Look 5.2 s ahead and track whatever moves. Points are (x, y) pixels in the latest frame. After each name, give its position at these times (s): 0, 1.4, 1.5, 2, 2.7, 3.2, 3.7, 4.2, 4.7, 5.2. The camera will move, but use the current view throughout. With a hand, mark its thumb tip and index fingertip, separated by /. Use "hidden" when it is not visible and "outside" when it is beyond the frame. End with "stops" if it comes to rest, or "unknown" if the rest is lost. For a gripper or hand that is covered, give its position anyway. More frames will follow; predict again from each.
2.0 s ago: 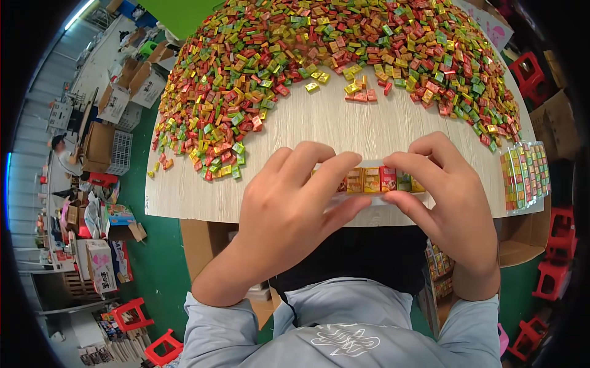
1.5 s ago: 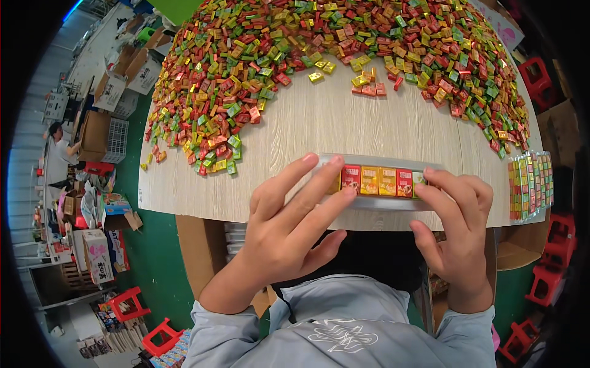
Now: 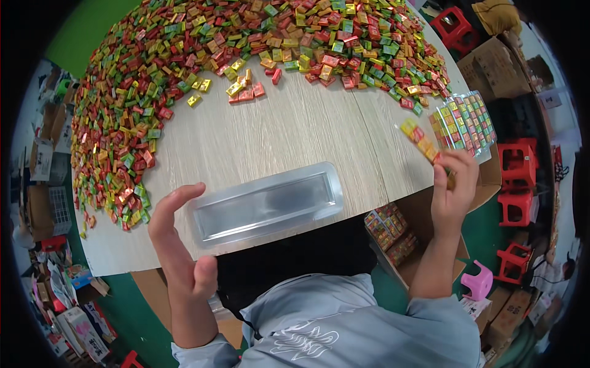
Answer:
clear tray of candies: (424, 145) (412, 135) stops
yellow wrapped candy: (194, 100) (211, 103) (207, 111) (210, 129) (224, 134) (213, 136) stops
pink wrapped candy: hidden (269, 93) (269, 93) (261, 104) (219, 130) stops
red wrapped candy: hidden hidden hidden (244, 105) (231, 130) stops
yellow wrapped candy: hidden hidden hidden (195, 101) (195, 101) (198, 99) (226, 124) (230, 136) (227, 141) (227, 141)
pink wrapped candy: hidden hidden hidden (254, 96) (254, 96) (254, 96) (250, 96) (283, 127) stops
left hand: (212, 254)/(173, 186) (222, 123)/(215, 105) (221, 125)/(213, 113) (234, 137)/(231, 126) (249, 155)/(249, 135) (204, 115)/(192, 104) (228, 132)/(216, 132) (229, 150)/(230, 128) (239, 153)/(235, 125) (239, 154)/(239, 123)
right hand: (437, 164)/(442, 160) (288, 99)/(275, 80) (286, 101)/(274, 82) (290, 112)/(275, 98) (300, 82)/(294, 65) (295, 125)/(294, 118) (278, 108)/(266, 92) (292, 124)/(297, 123) (270, 104)/(253, 77) (262, 104)/(249, 79)

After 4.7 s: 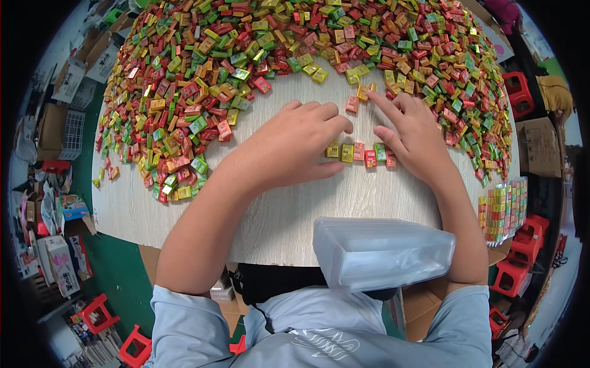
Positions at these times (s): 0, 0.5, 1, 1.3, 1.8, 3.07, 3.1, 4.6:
orange wrapped candy: (362, 93) (359, 92) (399, 140) (401, 159) (397, 162) (396, 161) (396, 161) (401, 157)
left hand: (335, 164)/(342, 134) (334, 165)/(345, 132) (341, 168)/(354, 134) (346, 166)/(356, 134) (361, 169)/(359, 141) (350, 169)/(351, 147) (349, 170)/(353, 148) (361, 158)/(366, 135)
right hand: (380, 127)/(372, 91) (375, 124)/(365, 90) (412, 158)/(407, 141) (412, 170)/(409, 158) (387, 173)/(382, 140) (390, 174)/(385, 150) (391, 174)/(384, 150) (378, 162)/(379, 137)

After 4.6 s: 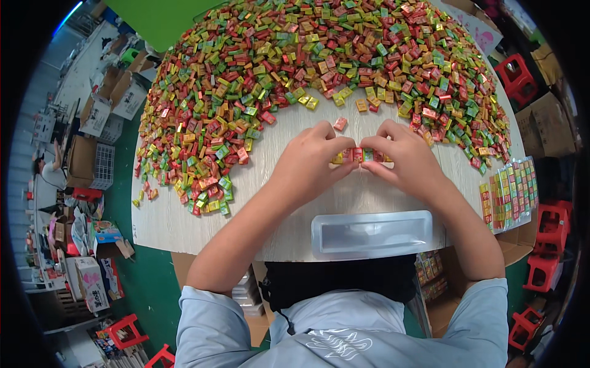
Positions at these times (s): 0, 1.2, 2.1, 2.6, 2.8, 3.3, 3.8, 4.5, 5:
clear tray of candies: (372, 232) (372, 232) (376, 231) (362, 240) stops
yellow wrapped candy: (338, 157) (345, 233) stops
pink wrapped candy: (348, 155) (360, 232) (361, 233) (361, 233) (361, 237) (364, 237) (365, 239) (421, 218) (426, 223)
red wrapped candy: (358, 155) (376, 234) stops
green wrapped candy: (368, 155) (391, 232) (393, 234) (393, 234) (393, 234) (393, 234) (393, 234) (393, 234) (391, 240)
pink wrapped candy: (378, 155) (404, 232) stops
orange wrapped candy: (387, 158) (415, 232) (418, 224) hidden hidden hidden hidden hidden hidden
left hand: (353, 165)/(353, 145) (353, 257)/(348, 227) (334, 256)/(336, 251) (323, 254)/(322, 255) (329, 253)/(322, 252) (339, 254)/(331, 251) (341, 253)/(335, 250) (341, 250)/(341, 246) (339, 258)/(335, 256)
right hand: (368, 166)/(366, 145) (394, 249)/(401, 218) (415, 249)/(420, 233) (384, 243)/(379, 225) (379, 246)/(374, 227) (378, 246)/(375, 223) (381, 246)/(377, 228) (417, 241)/(402, 228) (413, 238)/(385, 225)

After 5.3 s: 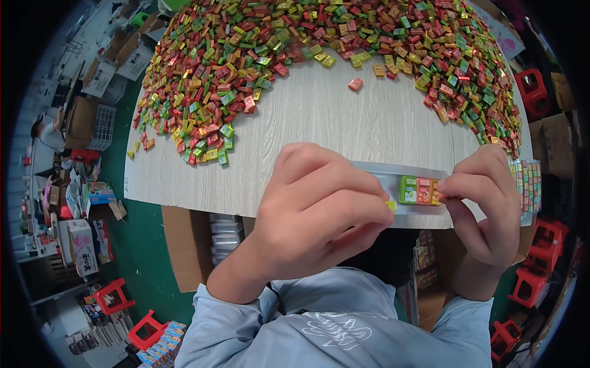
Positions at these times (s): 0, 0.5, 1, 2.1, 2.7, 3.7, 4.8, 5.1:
stack of clear plastic trays: (406, 212) (406, 212) (406, 212) hidden (382, 208) (378, 207) (381, 188) (375, 190)
clear tray of candies: (396, 191) (396, 191) (396, 191) (415, 187) (384, 189) (390, 193) (495, 199) (495, 196)
yellow wrapped candy: (358, 189) (358, 189) (358, 189) (358, 189) (340, 184) (345, 187) hidden hidden
pink wrapped candy: (448, 191) (451, 198) (451, 186) (436, 189) (434, 196) (444, 197) hidden hidden
red wrapped candy: (379, 191) (357, 188) (355, 185) hidden (358, 187) (352, 192) hidden hidden
green wrapped candy: (408, 190) (408, 190) (399, 192) hidden (393, 189) (402, 192) hidden hidden
yellow wrapped candy: (391, 205) (385, 190) hidden hidden (376, 187) (376, 193) hidden hidden
pink wrapped candy: (424, 191) (424, 191) (424, 191) hidden (409, 191) (413, 196) hidden hidden
orange wrapped candy: (435, 192) (435, 192) (435, 192) (423, 190) (423, 194) (434, 195) hidden hidden
left hand: (376, 214)/(382, 211) (364, 186)/(368, 176) (373, 209)/(382, 189) (418, 240)/(421, 191) (349, 209)/(350, 148) (361, 222)/(341, 168) (327, 226)/(302, 146) (326, 220)/(286, 138)
right hand: (447, 204)/(442, 185) (445, 202)/(450, 188) (448, 193)/(448, 176) (436, 198)/(444, 186) (411, 223)/(423, 187) (408, 237)/(435, 206) (498, 229)/(505, 226) (489, 222)/(496, 220)

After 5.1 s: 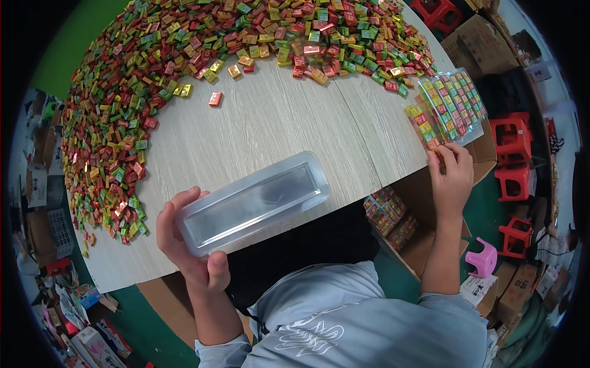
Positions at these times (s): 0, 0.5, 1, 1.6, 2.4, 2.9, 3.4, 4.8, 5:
orange wrapped candy: hidden (232, 71) (232, 71) (232, 71) (232, 71) (232, 71) (230, 72) (221, 103) (223, 105)
left hand: (223, 254)/(158, 197) (225, 246)/(164, 196) (227, 244)/(168, 197) (228, 242)/(169, 197) (228, 242)/(182, 188) (166, 258)/(139, 176) (230, 127)/(225, 97) (231, 137)/(221, 105) (230, 135)/(222, 104)
right hand: (432, 154)/(440, 149) (427, 150)/(435, 142) (424, 142)/(433, 136) (441, 125)/(447, 117) (448, 129)/(451, 122) (452, 111)/(456, 102) (257, 83)/(247, 67) (252, 118)/(237, 102) (249, 110)/(236, 100)

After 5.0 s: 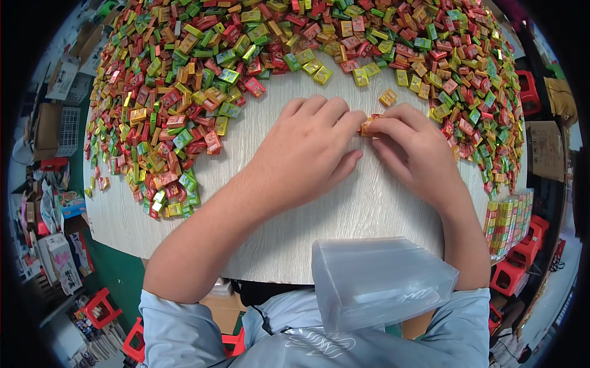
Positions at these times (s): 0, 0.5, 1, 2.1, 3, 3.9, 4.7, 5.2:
orange wrapped candy: (388, 98) (384, 107) (391, 112) (387, 120) (387, 120) (387, 120) (387, 120) (384, 125)
yellow wrapped candy: (360, 77) (359, 78) hidden hidden (338, 121) (338, 121) (341, 124) hidden
green wrapped candy: hidden hidden hidden hidden (403, 109) (399, 123) (398, 126) (394, 129)
left hand: (347, 158)/(357, 121) (356, 119)/(352, 83) (362, 126)/(359, 78) (359, 132)/(352, 113) (325, 107)/(323, 70) (317, 117)/(308, 117) (345, 138)/(349, 104) (352, 135)/(348, 111)
right hand: (380, 144)/(373, 124) (401, 110)/(395, 99) (402, 110)/(402, 104) (392, 115)/(390, 103) (426, 125)/(411, 107) (413, 132)/(406, 113) (402, 134)/(386, 103) (386, 136)/(378, 103)

